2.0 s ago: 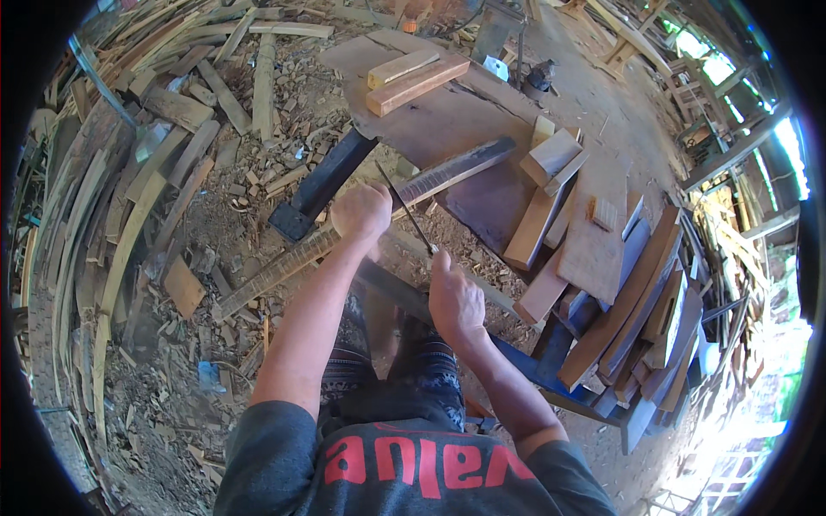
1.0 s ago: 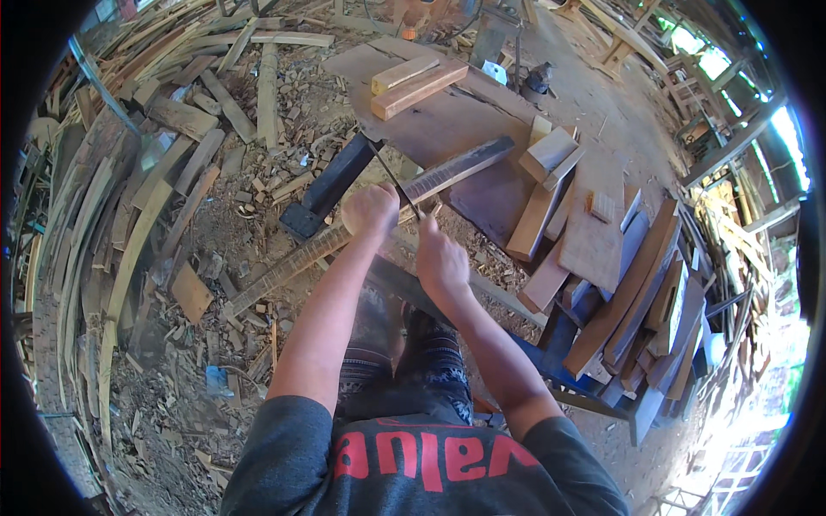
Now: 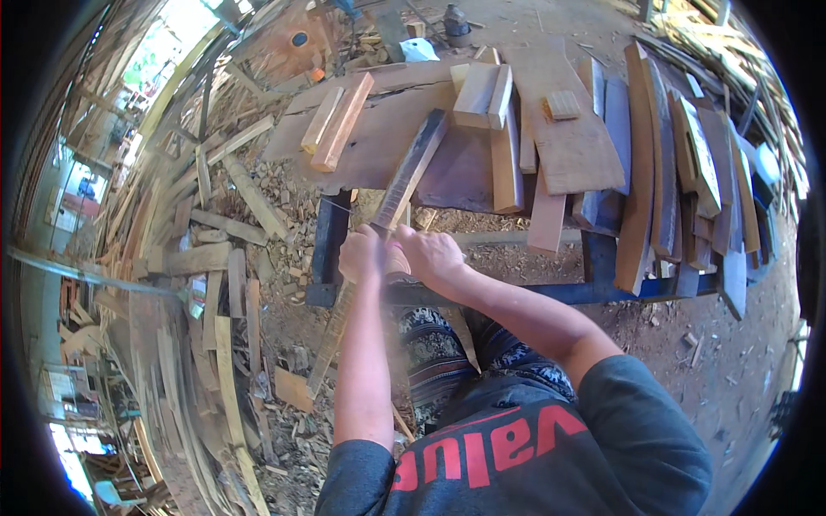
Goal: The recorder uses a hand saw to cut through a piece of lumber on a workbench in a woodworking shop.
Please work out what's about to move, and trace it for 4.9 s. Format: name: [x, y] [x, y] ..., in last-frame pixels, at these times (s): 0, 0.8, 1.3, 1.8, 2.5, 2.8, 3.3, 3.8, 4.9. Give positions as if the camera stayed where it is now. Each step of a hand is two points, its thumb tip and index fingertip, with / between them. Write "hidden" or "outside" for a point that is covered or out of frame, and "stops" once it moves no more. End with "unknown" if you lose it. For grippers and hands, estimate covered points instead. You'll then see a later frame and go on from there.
thin-bladed hand saw: [368, 223] [374, 222] [407, 242] [408, 242] [398, 236] [376, 222] [392, 232] [407, 239] [403, 238]
right hand: [416, 246]/[415, 239] [413, 248]/[416, 241] [444, 267]/[440, 256] [447, 270]/[445, 261] [443, 267]/[440, 256] [415, 247]/[417, 239] [431, 257]/[433, 250] [449, 266]/[449, 256] [436, 264]/[439, 252]

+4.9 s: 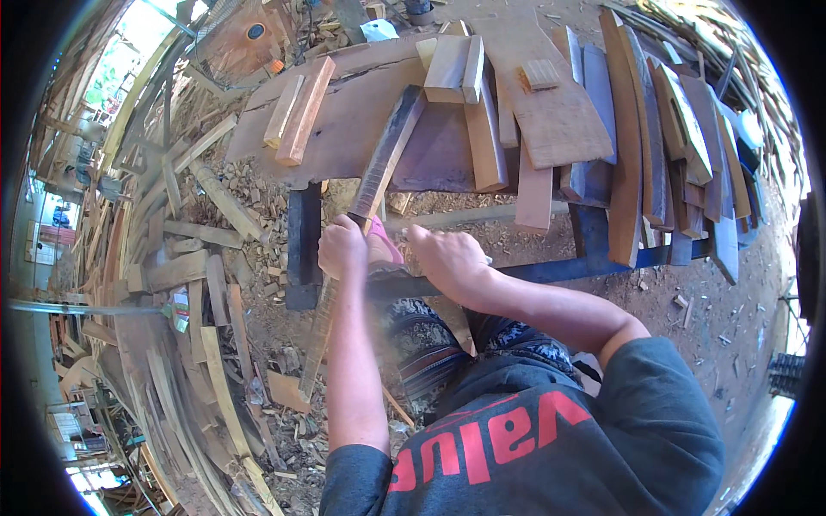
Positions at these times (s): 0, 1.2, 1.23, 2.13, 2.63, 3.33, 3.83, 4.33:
thin-bladed hand saw: [379, 226] [376, 221] [375, 221] [350, 211] [368, 218] [354, 210] [369, 218] [367, 213]
right hand: [417, 250]/[419, 237] [420, 254]/[417, 234] [418, 253]/[415, 232] [391, 235]/[392, 223] [409, 242]/[408, 229] [400, 230]/[400, 223] [416, 235]/[414, 229] [417, 235]/[415, 226]

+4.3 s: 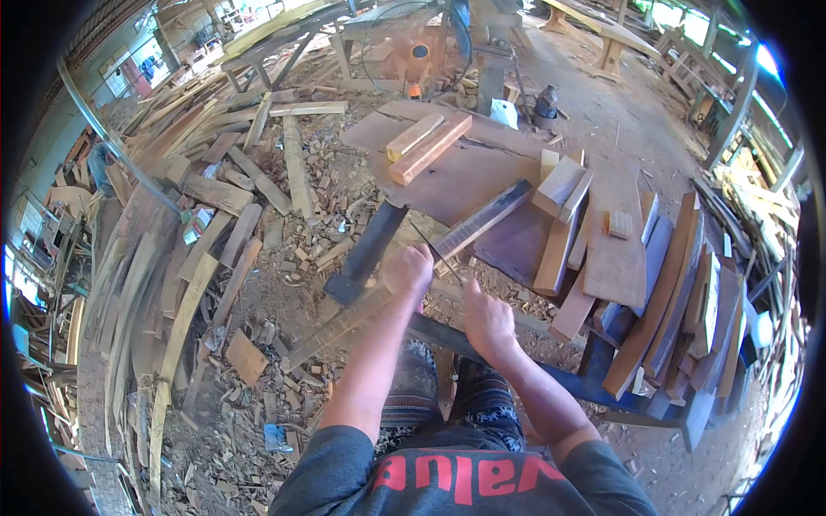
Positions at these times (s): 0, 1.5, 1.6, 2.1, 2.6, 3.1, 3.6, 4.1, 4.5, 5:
thin-bladed hand saw: [443, 261] [440, 261] [445, 267] [439, 248] [438, 244] [439, 246] [442, 256] [443, 265] [443, 265] [472, 296]
right hand: [470, 299]/[472, 292] [469, 303]/[471, 292] [471, 306]/[473, 297] [466, 291]/[467, 284] [464, 280]/[466, 274] [466, 285]/[468, 279] [471, 297]/[473, 292] [470, 303]/[475, 299] [470, 300]/[474, 295] [501, 339]/[507, 336]

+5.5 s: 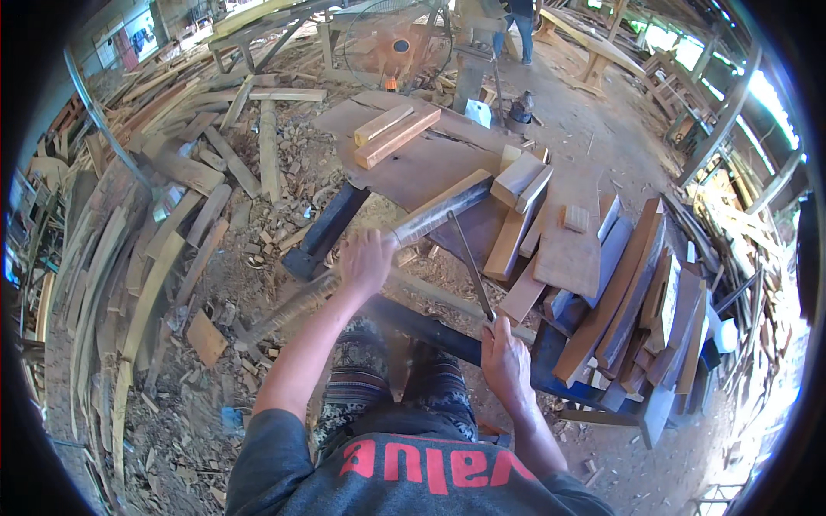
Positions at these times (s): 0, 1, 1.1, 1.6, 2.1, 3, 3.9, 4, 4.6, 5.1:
thin-bladed hand saw: [478, 280] [401, 249] [413, 259] [398, 238] [389, 230] [398, 249] [398, 248] [392, 231] [395, 238] [401, 238]
left hand: [388, 238]/[373, 237] [391, 264]/[373, 258] [391, 262]/[373, 256] [379, 257]/[369, 258] [380, 254]/[368, 254] [385, 259]/[371, 254] [387, 253]/[369, 245] [389, 252]/[372, 245] [381, 248]/[375, 246] [380, 246]/[376, 245]
right hand: [483, 331]/[495, 332] [426, 284]/[428, 279] [434, 290]/[436, 285] [422, 278]/[425, 271] [417, 272]/[419, 265] [423, 275]/[424, 270] [415, 277]/[418, 274] [411, 268]/[414, 263] [424, 281]/[426, 274] [423, 277]/[429, 274]

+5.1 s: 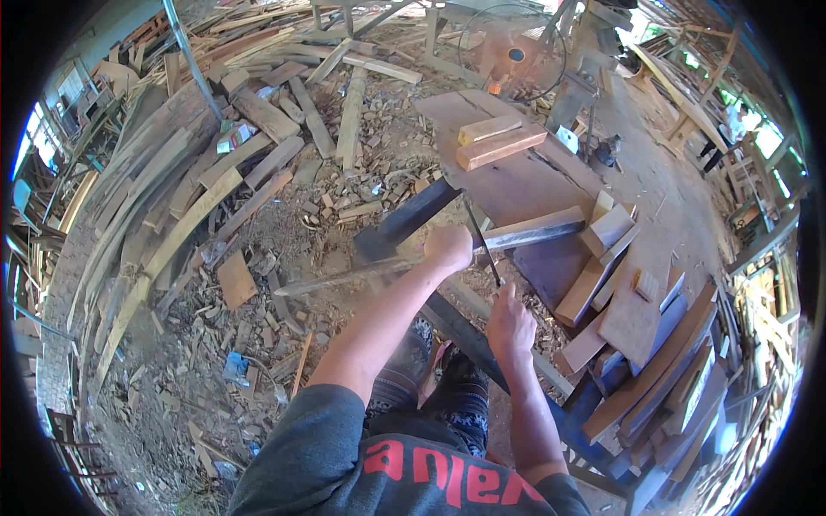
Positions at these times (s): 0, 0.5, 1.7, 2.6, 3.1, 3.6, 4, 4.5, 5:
thin-bladed hand saw: [488, 253] [492, 244] [522, 267] [481, 237] [487, 240] [489, 247] [484, 232] [494, 268] [514, 279]
right hand: [497, 298]/[503, 297] [502, 291]/[506, 289] [521, 314]/[532, 318] [490, 276]/[498, 279] [493, 280]/[502, 282] [498, 292]/[505, 296] [497, 276]/[502, 280] [506, 323]/[516, 327] [509, 323]/[518, 326]

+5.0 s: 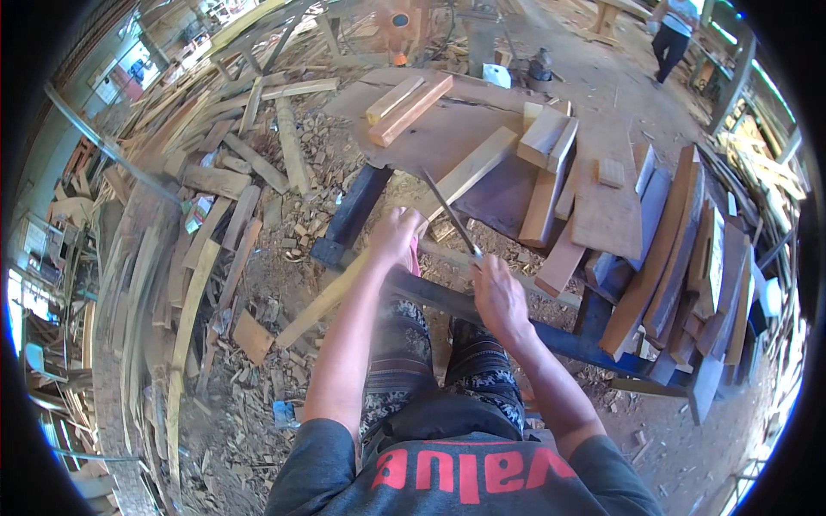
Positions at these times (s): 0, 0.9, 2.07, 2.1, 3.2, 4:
long wooden plank with a dark edge: [423, 214] [416, 217] [421, 209] [424, 210] [393, 228] [393, 228]
thin-bladed hand saw: [458, 227] [431, 231] [450, 216] [455, 220] [604, 300] hidden
left hand: [411, 215]/[402, 217] [395, 208]/[396, 229] [399, 205]/[404, 223] [402, 203]/[406, 223] [384, 254]/[367, 230] [385, 255]/[375, 222]
right hand: [472, 271]/[484, 270] [460, 268]/[465, 262] [466, 260]/[477, 259] [473, 268]/[485, 266] [615, 311]/[622, 303] [551, 303]/[555, 302]

